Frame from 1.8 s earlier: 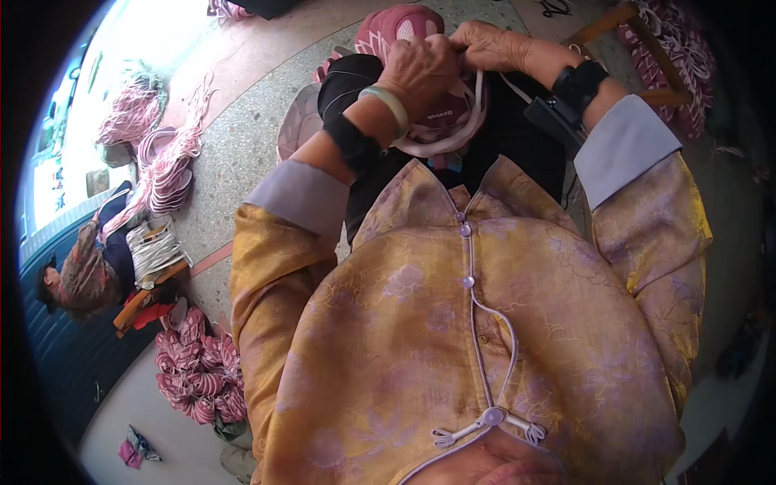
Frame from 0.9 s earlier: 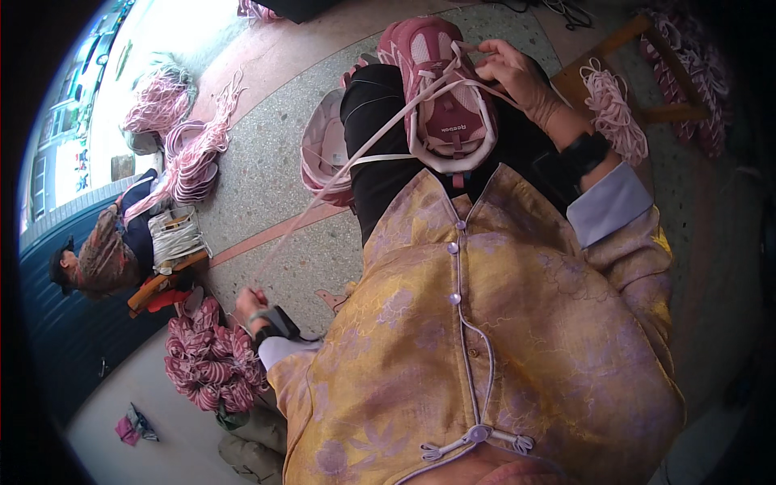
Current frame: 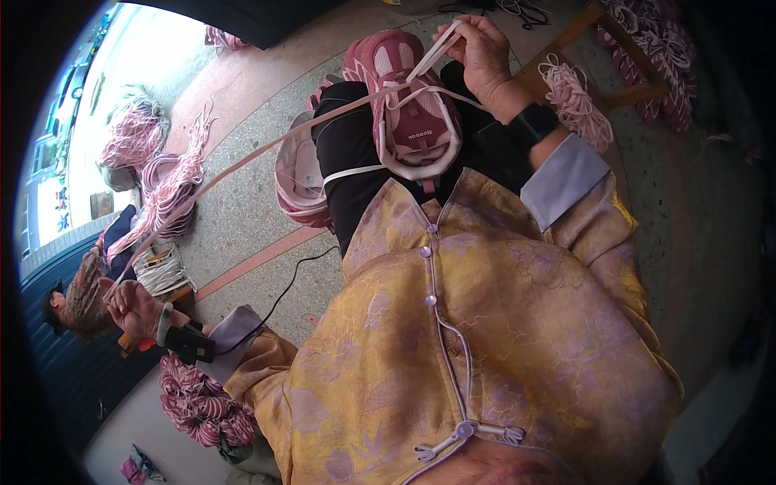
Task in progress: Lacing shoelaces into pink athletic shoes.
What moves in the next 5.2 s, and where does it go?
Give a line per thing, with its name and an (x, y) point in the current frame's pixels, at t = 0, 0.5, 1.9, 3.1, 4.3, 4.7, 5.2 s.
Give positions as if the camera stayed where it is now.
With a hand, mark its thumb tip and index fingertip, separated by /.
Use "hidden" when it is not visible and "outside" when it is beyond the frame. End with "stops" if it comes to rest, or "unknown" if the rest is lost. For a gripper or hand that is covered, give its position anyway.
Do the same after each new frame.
pale pink shoelace: (395, 87) (401, 90) (392, 95) (416, 72) (400, 110) stops
left hand: (110, 299)/(107, 283) (155, 346)/(161, 352) (343, 77)/(347, 58) (408, 101)/(400, 58) (475, 172)/(473, 174) stops
right hand: (459, 25)/(457, 21) (450, 39)/(441, 39) (644, 40)/(628, 24) (414, 86)/(402, 92) (391, 75)/(394, 64) (399, 87)/(400, 78) (385, 74)/(391, 68)

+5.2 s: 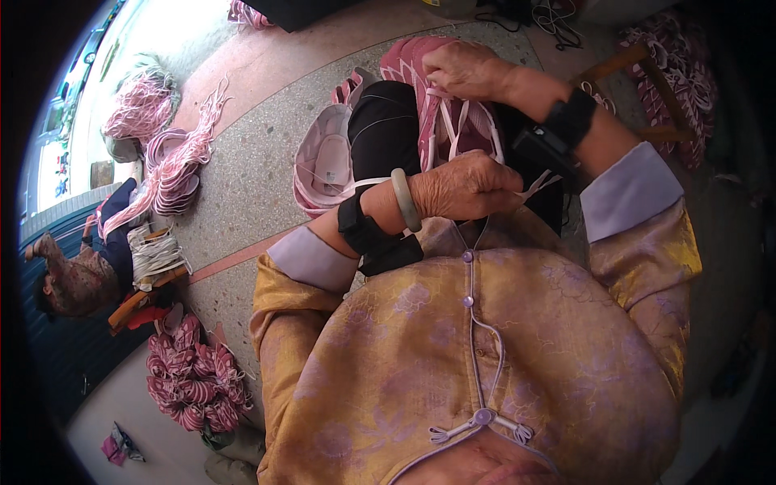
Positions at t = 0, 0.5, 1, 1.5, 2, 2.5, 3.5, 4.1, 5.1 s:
pale pink shoelace: (449, 121) (455, 122) (468, 129) (474, 129) (461, 126) (456, 131) (460, 128) (461, 101) (450, 103)
left hand: (514, 203)/(513, 201) (513, 203)/(512, 201) (561, 246)/(568, 249) (541, 253)/(561, 245) (550, 260)/(554, 257) (539, 271)/(546, 267) (547, 268)/(571, 252) (310, 168)/(327, 184) (343, 157)/(341, 140)
right hand: (432, 81)/(438, 76) (429, 84)/(438, 79) (428, 82)/(437, 70) (472, 78)/(480, 80) (433, 90)/(436, 84) (433, 86)/(438, 80) (481, 118)/(479, 114) (602, 147)/(605, 150) (610, 154)/(606, 143)

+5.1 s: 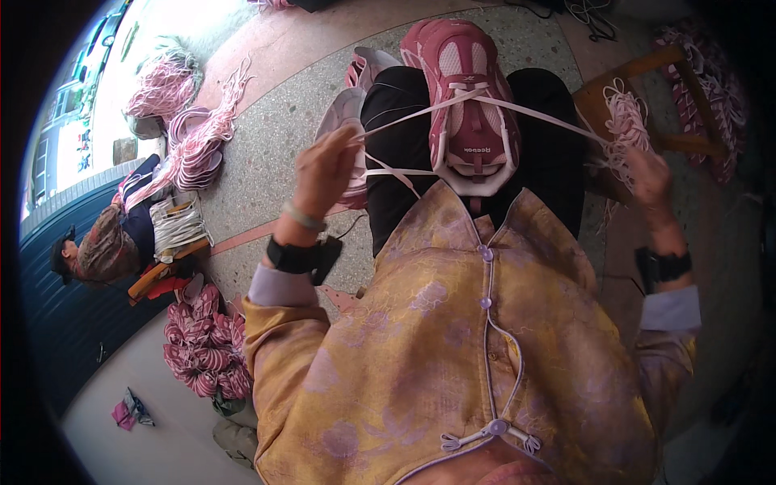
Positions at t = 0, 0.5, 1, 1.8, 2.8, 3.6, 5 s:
pale pink shoelace: (468, 95) (471, 96) (463, 102) (484, 82) (482, 87) (463, 95) (450, 83)
left hand: (356, 147)/(354, 130) (181, 224)/(182, 220) (221, 177)/(224, 193) (469, 107)/(468, 87) (468, 81)/(473, 91) (425, 109)/(452, 133) (448, 87)/(454, 93)

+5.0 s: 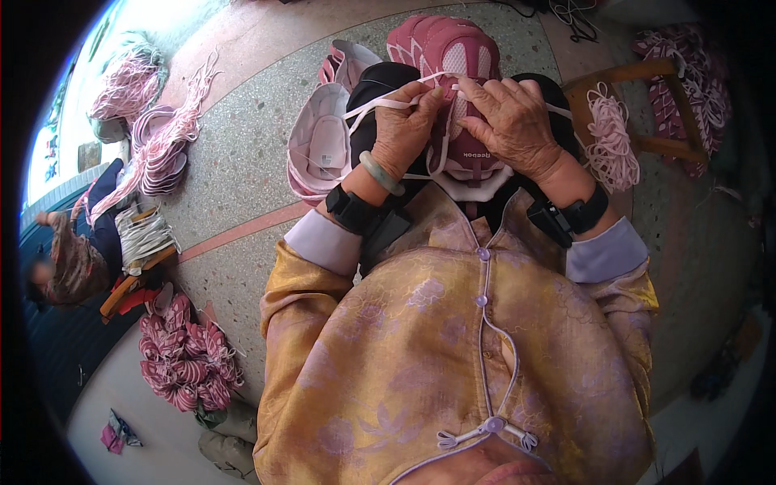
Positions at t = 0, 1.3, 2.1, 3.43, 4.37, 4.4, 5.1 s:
pale pink shoelace: (444, 85) (444, 81) (463, 90) (465, 97) (476, 100) (477, 100) (461, 96)
left hand: (442, 90)/(446, 95) (438, 107)/(439, 81) (446, 109)/(445, 89) (432, 114)/(429, 103) (461, 127)/(459, 124) (451, 108)/(456, 106) (438, 112)/(437, 83)
right hand: (469, 123)/(465, 82) (454, 99)/(453, 82) (509, 133)/(509, 135) (496, 130)/(501, 119) (497, 133)/(505, 135) (498, 133)/(506, 136) (600, 211)/(602, 202)

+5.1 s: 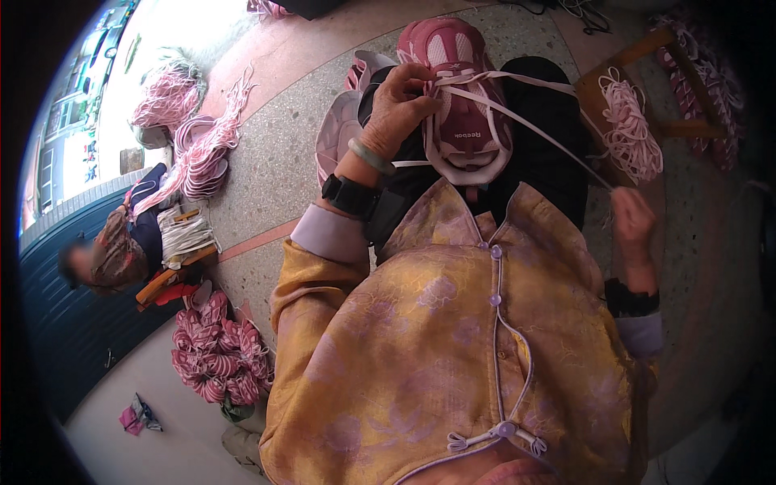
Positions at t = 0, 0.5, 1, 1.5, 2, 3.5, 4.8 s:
pale pink shoelace: (461, 87) (475, 73) (494, 83) (461, 85) (463, 88) (467, 88) (470, 89)
left hand: (440, 104)/(437, 78) (469, 87)/(471, 81) (482, 88)/(484, 72) (338, 145)/(337, 142) (313, 173)/(305, 172) (326, 153)/(326, 148) (166, 255)/(171, 250)
right hand: (618, 195)/(618, 185) (474, 107)/(485, 69) (497, 93)/(488, 76) (491, 111)/(519, 71) (505, 70)/(507, 53) (558, 105)/(564, 105) (712, 142)/(714, 134)

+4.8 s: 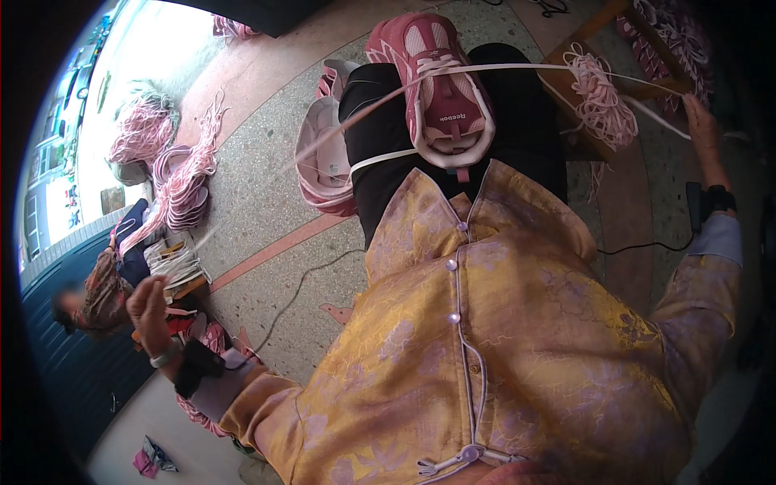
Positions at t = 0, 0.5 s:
pale pink shoelace: (439, 70) (424, 75)
left hand: (151, 284)/(155, 279) (201, 294)/(204, 296)

